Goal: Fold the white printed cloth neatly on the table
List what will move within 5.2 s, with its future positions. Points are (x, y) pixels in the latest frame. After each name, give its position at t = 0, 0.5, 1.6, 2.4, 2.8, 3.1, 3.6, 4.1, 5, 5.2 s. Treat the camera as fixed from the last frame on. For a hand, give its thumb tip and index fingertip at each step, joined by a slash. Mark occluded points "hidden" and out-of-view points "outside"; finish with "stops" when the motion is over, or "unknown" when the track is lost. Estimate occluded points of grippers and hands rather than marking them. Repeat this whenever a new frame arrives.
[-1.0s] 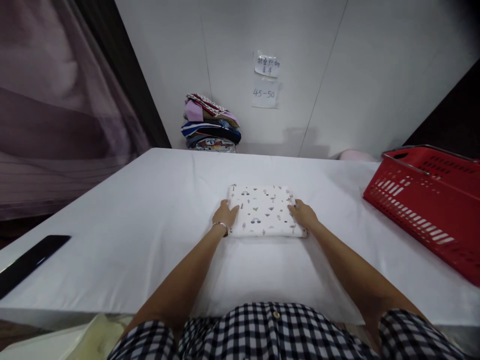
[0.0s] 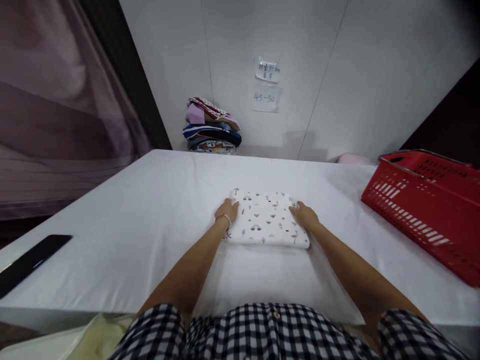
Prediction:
left hand: (237, 203)/(231, 202) (237, 208)/(230, 206) (238, 215)/(237, 209) (256, 238)/(261, 226) (241, 223)/(252, 216) (255, 242)/(261, 229) (286, 256)/(280, 241) (262, 269)/(261, 254) (268, 262)/(266, 263) (270, 264)/(266, 265)
right hand: (291, 207)/(296, 206) (292, 207)/(295, 210) (296, 216)/(296, 208) (286, 251)/(281, 237) (275, 245)/(269, 238) (278, 253)/(269, 242) (295, 234)/(284, 224) (286, 256)/(276, 247) (295, 250)/(287, 243) (298, 248)/(290, 241)

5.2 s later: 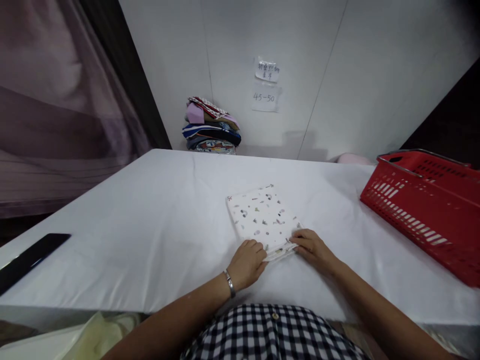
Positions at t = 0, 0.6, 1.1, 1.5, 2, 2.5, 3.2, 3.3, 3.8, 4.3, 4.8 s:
left hand: (268, 263)/(264, 264) (241, 212)/(233, 204) (246, 204)/(242, 197) (265, 243)/(264, 240) (257, 238)/(258, 242) (258, 244)/(256, 243) (253, 242)/(251, 242) (252, 242)/(250, 241) (258, 243)/(256, 242) (269, 242)/(266, 241) (259, 242)/(257, 243)
right hand: (296, 248)/(288, 240) (291, 228)/(291, 216) (293, 230)/(292, 219) (289, 241)/(283, 235) (290, 240)/(282, 235) (292, 240)/(286, 237) (298, 241)/(293, 238) (296, 243)/(291, 236) (288, 243)/(285, 236) (278, 242)/(276, 237) (290, 242)/(285, 237)

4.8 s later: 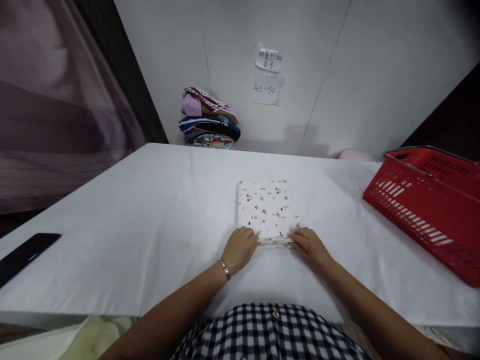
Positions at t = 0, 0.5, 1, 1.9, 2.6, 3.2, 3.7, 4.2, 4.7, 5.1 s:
left hand: (260, 243)/(258, 244) (254, 234)/(251, 236) (242, 219)/(239, 212) (252, 240)/(254, 242) (252, 241)/(252, 245) (245, 216)/(237, 207) (245, 211)/(241, 204) (262, 229)/(262, 227) (251, 227)/(254, 227) (245, 227)/(249, 227)
right hand: (291, 243)/(286, 238) (301, 235)/(296, 229) (295, 233)/(296, 218) (284, 246)/(277, 243) (287, 246)/(278, 244) (291, 223)/(293, 211) (290, 217)/(289, 208) (275, 230)/(271, 230) (283, 233)/(279, 234) (285, 234)/(280, 234)

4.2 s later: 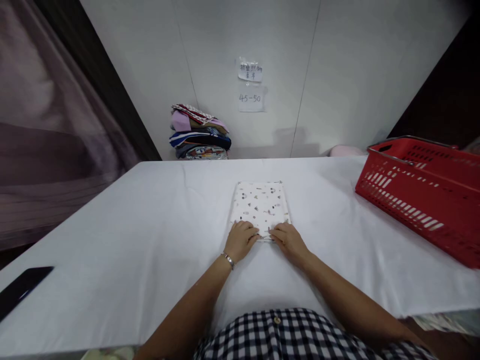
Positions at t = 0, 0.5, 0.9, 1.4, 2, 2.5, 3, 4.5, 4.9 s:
left hand: (259, 236)/(259, 234) (248, 235)/(251, 235) (242, 236)/(246, 236) (238, 238)/(243, 234) (233, 238)/(238, 236) (245, 237)/(249, 237) (226, 239)/(230, 236) (230, 240)/(232, 235) (230, 239)/(234, 233)
right hand: (272, 235)/(268, 235) (280, 237)/(276, 239) (282, 238)/(278, 239) (287, 239)/(280, 237) (291, 241)/(286, 239) stops

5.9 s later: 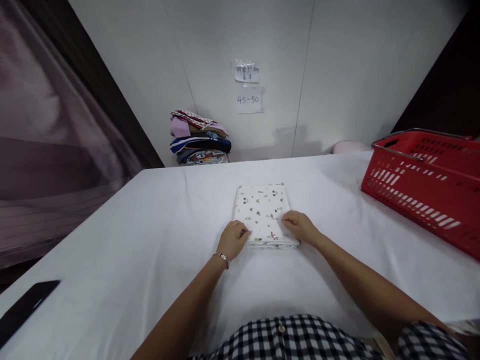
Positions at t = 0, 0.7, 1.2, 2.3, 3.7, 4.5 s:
white printed cloth: (263, 214) (264, 215) (265, 215) (248, 206) (253, 210) (251, 211)
left hand: (248, 231)/(248, 234) (253, 229)/(253, 219) (253, 230)/(253, 219) (253, 232)/(251, 220) (232, 241)/(237, 238) (229, 244)/(230, 243)

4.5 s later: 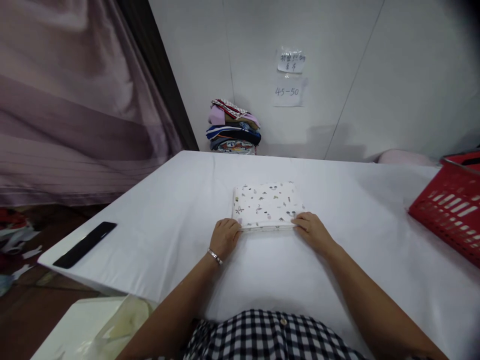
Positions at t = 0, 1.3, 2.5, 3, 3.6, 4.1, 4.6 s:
left hand: (241, 232)/(242, 231) (233, 214)/(230, 217) (239, 192)/(236, 197) (238, 194)/(235, 194) (245, 233)/(247, 229) (239, 235)/(250, 224) (236, 227)/(247, 217)
right hand: (296, 226)/(290, 223) (302, 222)/(301, 218) (292, 227)/(293, 233) (292, 227)/(293, 232) (287, 236)/(285, 238) (294, 236)/(282, 231) (303, 228)/(288, 222)

